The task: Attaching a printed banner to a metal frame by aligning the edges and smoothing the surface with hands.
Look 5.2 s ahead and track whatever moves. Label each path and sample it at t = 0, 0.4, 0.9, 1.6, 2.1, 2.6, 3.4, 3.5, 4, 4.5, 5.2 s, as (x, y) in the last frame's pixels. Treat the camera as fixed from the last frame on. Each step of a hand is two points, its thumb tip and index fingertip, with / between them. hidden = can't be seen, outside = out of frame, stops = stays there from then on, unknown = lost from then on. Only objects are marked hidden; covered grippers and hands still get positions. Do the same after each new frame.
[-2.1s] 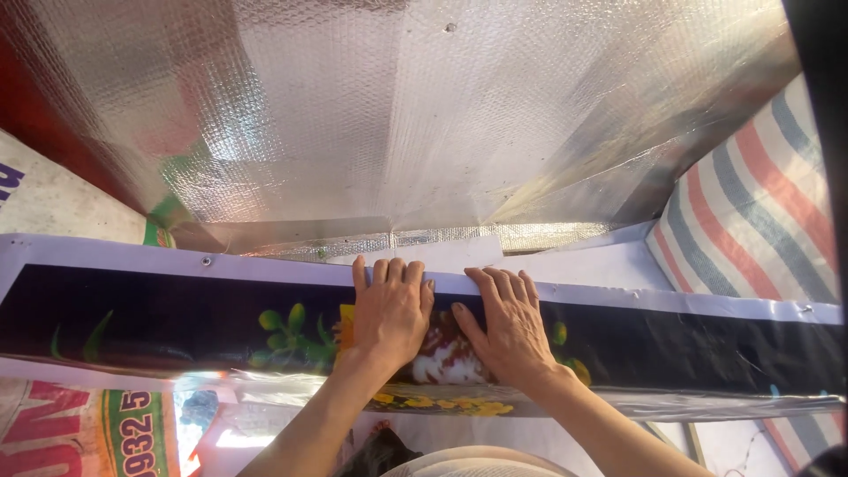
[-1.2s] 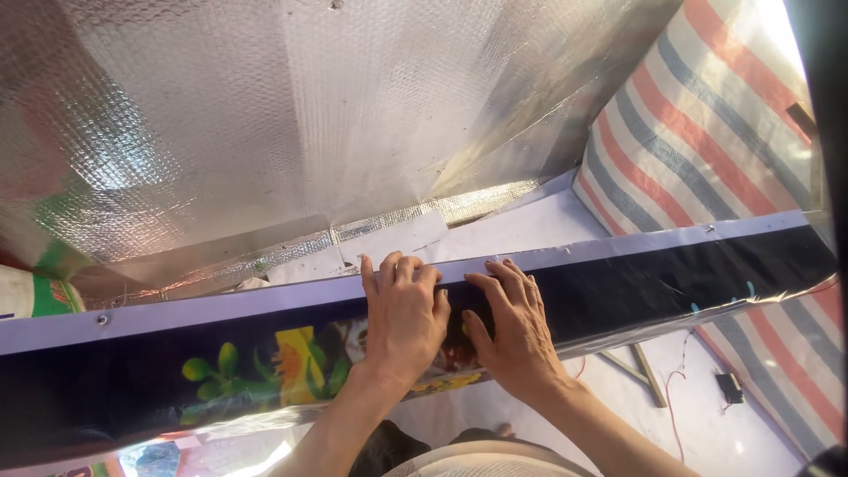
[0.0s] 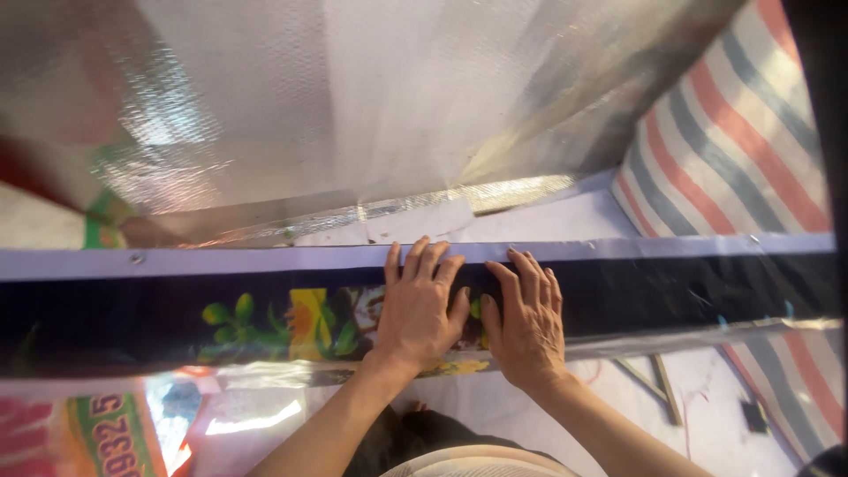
dark printed flower banner: (424, 318) (404, 320) (399, 315) (446, 312) (457, 315) (464, 317) (468, 317) (469, 318) (467, 324) (457, 328) (586, 306)
left hand: (467, 291)/(461, 261) (470, 292)/(461, 254) (473, 292)/(465, 256) (151, 257)/(133, 255) (146, 257)/(147, 260) (157, 244)/(131, 260) (146, 255)/(151, 269) (159, 246)/(149, 263) (200, 247)/(192, 234) (258, 251)/(258, 215) (410, 293)/(412, 246)
right hand: (486, 301)/(491, 267) (490, 301)/(495, 267) (487, 301)/(498, 266) (310, 279)/(303, 252) (186, 289)/(191, 251) (185, 288)/(191, 249) (181, 288)/(185, 249) (179, 289)/(185, 247) (184, 288)/(191, 241) (253, 270)/(239, 213) (514, 402)/(498, 390)

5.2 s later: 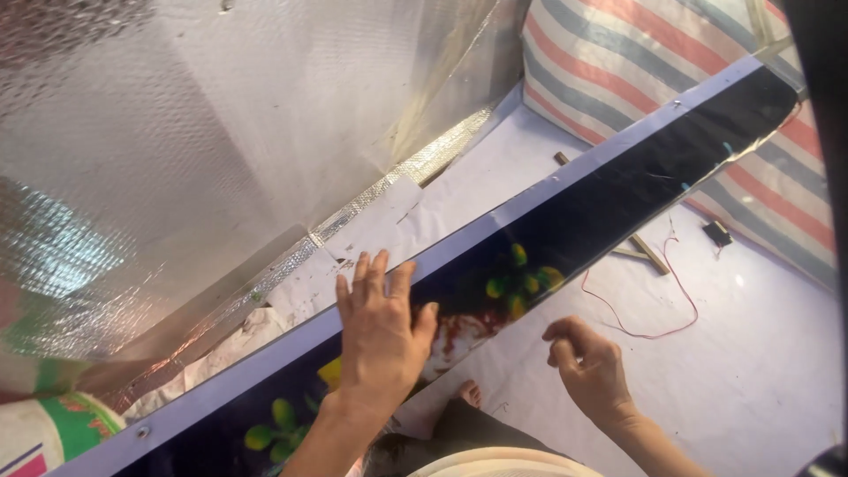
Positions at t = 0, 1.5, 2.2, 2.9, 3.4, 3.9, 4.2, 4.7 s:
thin red electrical wire: (610, 311) (610, 311) (610, 311) (610, 311) (610, 311) (610, 311) (610, 311) (759, 207)
left hand: (433, 306)/(412, 262) (480, 231)/(459, 214) (624, 146)/(602, 132) (768, 160)/(746, 122) (819, 220)/(786, 207) (781, 175)/(750, 156) (801, 165)/(751, 141) (773, 174)/(756, 172)
right hand: (565, 345)/(546, 342) (672, 443)/(661, 444) (727, 337)/(719, 345) (807, 313)/(796, 320) outside/(841, 295) outside outside outside

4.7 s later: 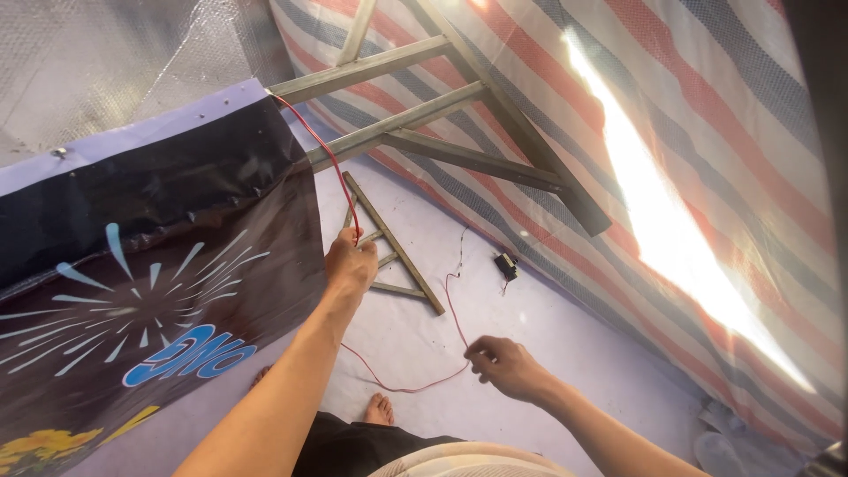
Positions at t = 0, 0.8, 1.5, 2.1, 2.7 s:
left hand: (364, 243)/(362, 235) (355, 248)/(350, 233) (329, 420)/(319, 392) outside outside
right hand: (475, 353)/(467, 362) (458, 340)/(445, 348) (420, 402)/(418, 410) (370, 420)/(375, 427) (11, 466)/outside

